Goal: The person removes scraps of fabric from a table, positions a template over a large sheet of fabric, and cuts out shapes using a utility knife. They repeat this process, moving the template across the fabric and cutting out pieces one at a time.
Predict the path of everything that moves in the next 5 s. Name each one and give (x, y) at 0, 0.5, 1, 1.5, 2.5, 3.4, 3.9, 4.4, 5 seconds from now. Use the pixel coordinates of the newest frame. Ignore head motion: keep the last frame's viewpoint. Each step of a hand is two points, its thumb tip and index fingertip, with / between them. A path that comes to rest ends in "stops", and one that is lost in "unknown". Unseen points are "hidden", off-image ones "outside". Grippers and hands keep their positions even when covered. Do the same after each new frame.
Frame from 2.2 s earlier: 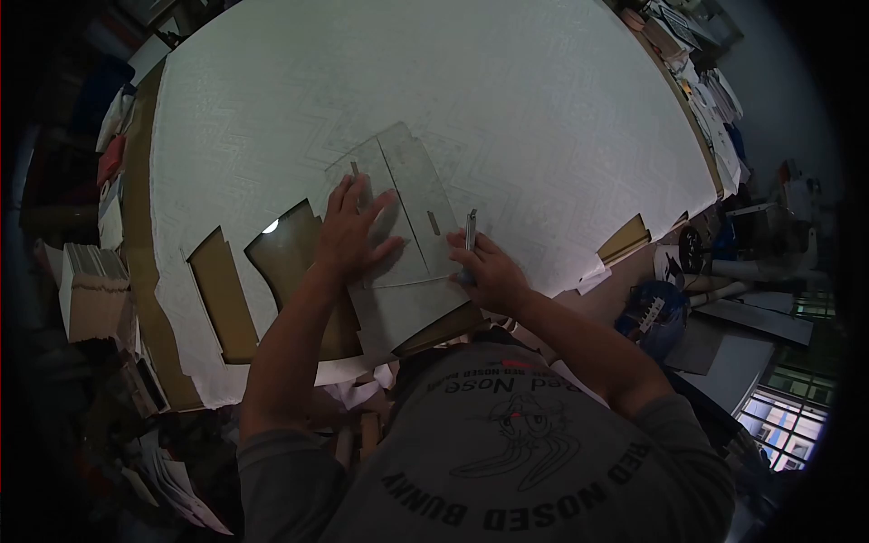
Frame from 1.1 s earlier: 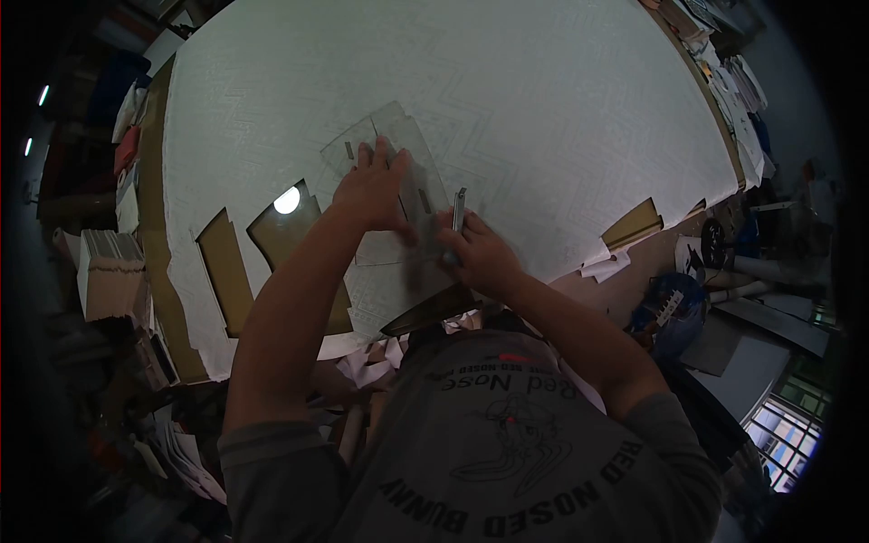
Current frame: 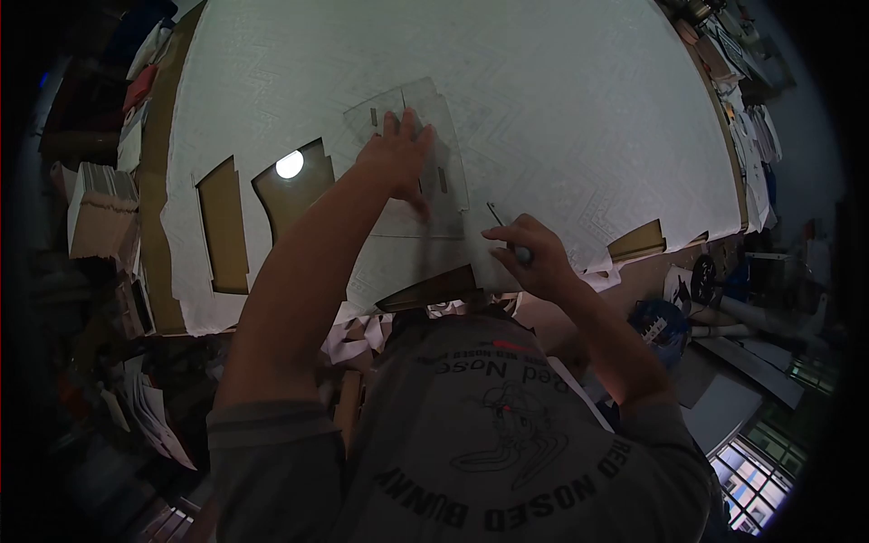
gray utility knife: (508, 232) (491, 234) (485, 234) (485, 240) (485, 252) (474, 242) (503, 214) (501, 206) (498, 206)
right hand: (496, 256)/(492, 232) (489, 244)/(485, 232) (483, 242)/(481, 232) (363, 246)/(362, 239) (476, 249)/(488, 244) (467, 238)/(477, 232) (495, 217)/(499, 206) (495, 217)/(493, 206) (492, 216)/(490, 207)

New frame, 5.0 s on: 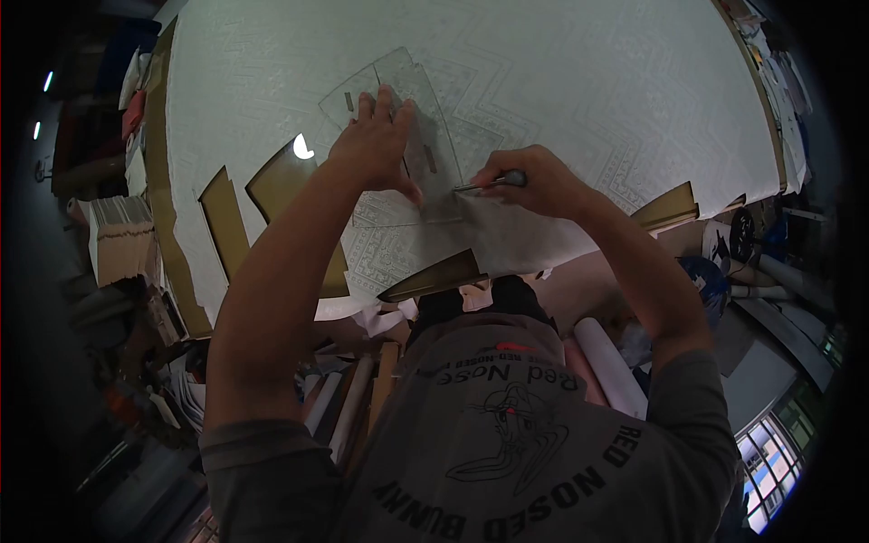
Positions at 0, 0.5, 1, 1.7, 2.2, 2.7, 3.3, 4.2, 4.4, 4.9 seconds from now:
gray utility knife: (492, 183) (487, 199) (477, 198) (434, 71) (432, 43) (442, 52) (417, 46) (388, 29) (324, 73) (313, 76)
right hand: (485, 195)/(483, 186) (478, 200)/(489, 193) (466, 197)/(480, 193) (425, 75)/(436, 69) (434, 48)/(432, 42) (437, 66)/(438, 59) (408, 48)/(420, 44) (392, 39)/(389, 32) (331, 78)/(322, 76) (313, 87)/(306, 79)

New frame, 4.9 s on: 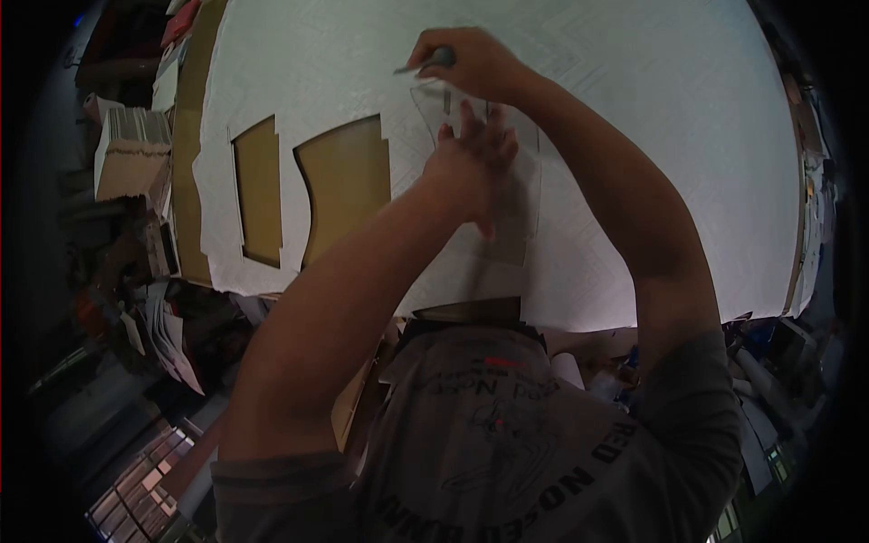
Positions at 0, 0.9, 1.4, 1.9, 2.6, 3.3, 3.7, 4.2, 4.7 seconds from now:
gray utility knife: (425, 62) (607, 241) (433, 289) (406, 271) (403, 258) (422, 213) (433, 196) (416, 116) (390, 296)
left hand: (480, 230)/(504, 132) (481, 228)/(509, 135) (464, 224)/(519, 145) (439, 213)/(520, 144) (438, 220)/(521, 145) (448, 179)/(512, 127) (447, 147)/(472, 104) (451, 125)/(457, 93) (451, 136)/(471, 92)
right hand: (421, 75)/(415, 62) (610, 240)/(610, 225) (423, 288)/(434, 278) (398, 266)/(412, 263) (396, 252)/(406, 252) (418, 212)/(427, 212) (427, 193)/(437, 189) (405, 116)/(410, 108) (381, 297)/(381, 293)

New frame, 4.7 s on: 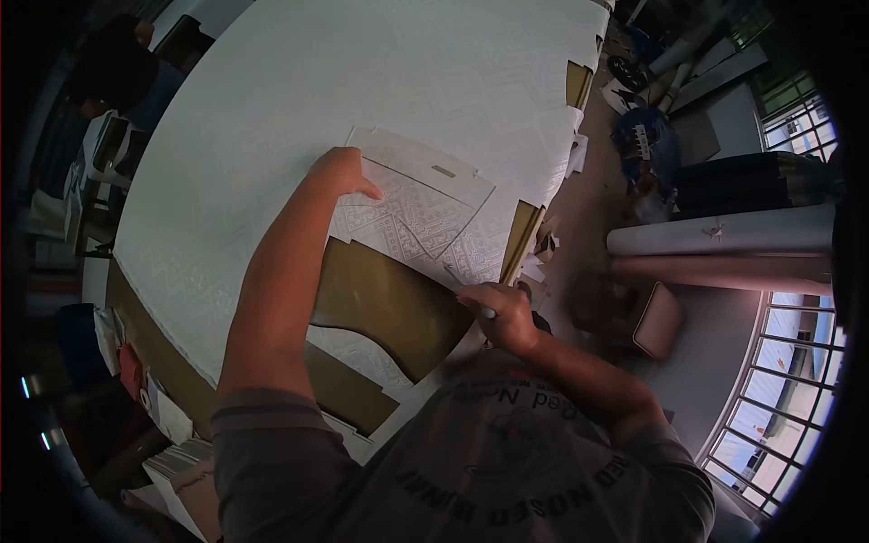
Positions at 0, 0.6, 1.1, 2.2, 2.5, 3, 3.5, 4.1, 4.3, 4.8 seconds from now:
clear plastic template: (413, 189) (413, 189) (412, 180) (461, 98) (459, 96) (461, 94) (472, 100) (485, 102) (483, 103) (480, 111)
gray utility knife: (468, 292) (552, 256) (464, 143) (513, 75) (513, 77) (516, 76) (521, 83) (533, 72) (534, 71) (538, 82)
curved white fabric piece: (413, 189) (413, 189) (413, 189) (359, 209) (314, 418) (299, 415) stops
left hand: (374, 200)/(351, 172) (471, 250)/(445, 229) (460, 233)/(428, 212) (371, 226)/(347, 246) (324, 449)/(303, 465) (404, 326)/(374, 324) (493, 143)/(467, 122) (495, 118)/(459, 98) (490, 127)/(456, 101) (483, 120)/(449, 103)
right hand: (466, 303)/(461, 296) (545, 271)/(545, 257) (482, 181)/(466, 164) (513, 99)/(503, 82) (514, 97)/(503, 82) (515, 96)/(507, 79) (534, 107)/(524, 94) (548, 91)/(539, 81) (547, 91)/(540, 80) (551, 118)/(541, 93)

